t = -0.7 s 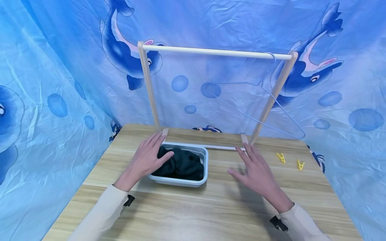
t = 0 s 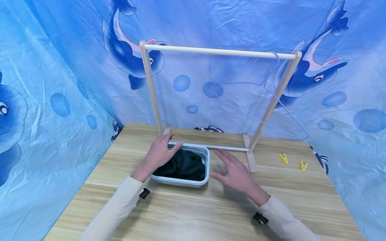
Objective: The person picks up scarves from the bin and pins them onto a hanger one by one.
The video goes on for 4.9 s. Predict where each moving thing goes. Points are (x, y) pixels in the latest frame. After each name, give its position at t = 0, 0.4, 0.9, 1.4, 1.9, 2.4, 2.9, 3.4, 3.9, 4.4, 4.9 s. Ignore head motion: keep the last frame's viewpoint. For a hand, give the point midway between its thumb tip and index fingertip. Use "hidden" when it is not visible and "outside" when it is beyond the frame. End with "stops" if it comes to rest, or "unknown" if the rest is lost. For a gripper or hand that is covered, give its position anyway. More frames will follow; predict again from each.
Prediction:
dark green scarf: (182, 165) (182, 165) (182, 165) (182, 165) (183, 165) (183, 164) (183, 162) (183, 160) (183, 158) (181, 155) (180, 154)
left hand: (174, 140) (179, 144) (179, 149) (175, 156) (171, 156) (173, 154) (174, 148) (173, 146) (171, 142) (168, 138) (166, 135)
right hand: (210, 162) (204, 167) stops

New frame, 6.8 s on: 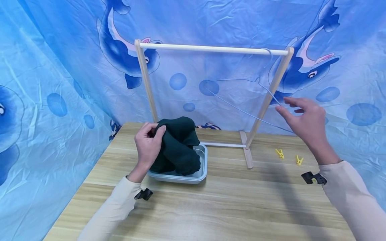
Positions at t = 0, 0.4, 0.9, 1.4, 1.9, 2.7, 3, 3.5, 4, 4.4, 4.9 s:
dark green scarf: (176, 147) (176, 148) (176, 149) (176, 149) (176, 150) (177, 150) (178, 149) (182, 146) (185, 141) stops
light blue wire hanger: (255, 98) (255, 98) (255, 98) (257, 96) (262, 90) (248, 101) (241, 106) (231, 112) (223, 117) (214, 122) (200, 124)
left hand: (158, 128) (159, 129) (160, 129) (160, 130) (159, 130) (159, 129) (161, 127) (164, 120) (167, 114) (169, 113) (172, 113)
right hand: (279, 103) (277, 106) (279, 106) (284, 103) (294, 97) (279, 107) (270, 112) (259, 115) (249, 119) (237, 123) (225, 127)

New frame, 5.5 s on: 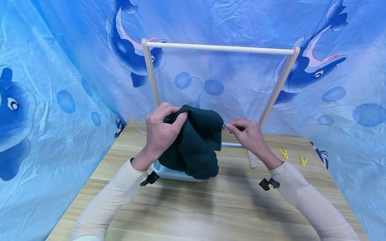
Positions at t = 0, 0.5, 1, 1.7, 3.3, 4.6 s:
dark green scarf: (194, 142) (193, 143) (194, 145) (195, 147) (194, 152) (197, 152)
light blue wire hanger: (198, 123) (195, 124) (193, 125) (189, 127) (189, 130) (192, 129)
left hand: (181, 112) (182, 114) (179, 115) (179, 120) (187, 122) (184, 133)
right hand: (224, 127) (222, 128) (221, 130) (218, 133) (218, 133) (221, 136)

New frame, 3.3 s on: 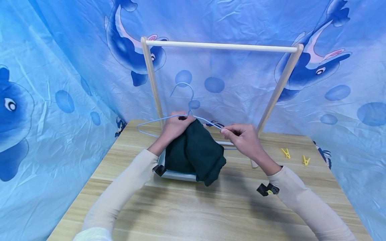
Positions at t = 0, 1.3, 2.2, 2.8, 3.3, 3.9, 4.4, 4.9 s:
dark green scarf: (194, 151) (197, 151) (198, 154) (201, 157) (196, 154) stops
left hand: (187, 121) (184, 132) (187, 131) (182, 141) (174, 132) (168, 132) (187, 148) (190, 152)

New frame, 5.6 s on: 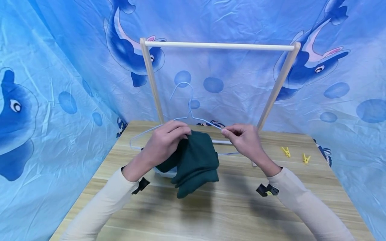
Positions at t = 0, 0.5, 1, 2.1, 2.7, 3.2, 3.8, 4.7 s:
dark green scarf: (192, 161) (191, 160) (193, 156) (191, 157) (190, 150) (188, 152) (187, 153) (188, 156)
light blue wire hanger: (189, 133) (189, 127) (189, 124) (187, 126) (185, 127) (184, 124) (187, 119) (183, 123)
left hand: (185, 135) (183, 150) (188, 153) (193, 136) (186, 123) (190, 134) (186, 137) (194, 137)

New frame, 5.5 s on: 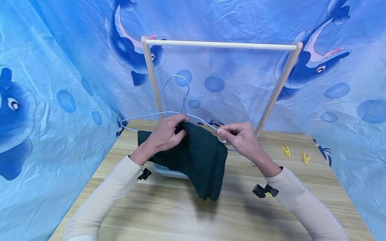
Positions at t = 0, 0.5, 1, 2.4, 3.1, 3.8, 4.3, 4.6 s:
dark green scarf: (192, 155) (190, 151) (192, 161) (190, 158) (188, 154) (186, 148) (184, 153) (184, 155)
light blue wire hanger: (182, 127) (182, 124) (180, 128) (180, 125) (181, 123) (182, 121) (181, 119) (179, 121)
left hand: (184, 127) (186, 126) (197, 140) (200, 136) (193, 132) (187, 122) (198, 130) (197, 131)
right hand: (215, 133) (215, 130) (214, 129) (214, 128) (214, 131) (214, 130) (214, 124) (212, 123)

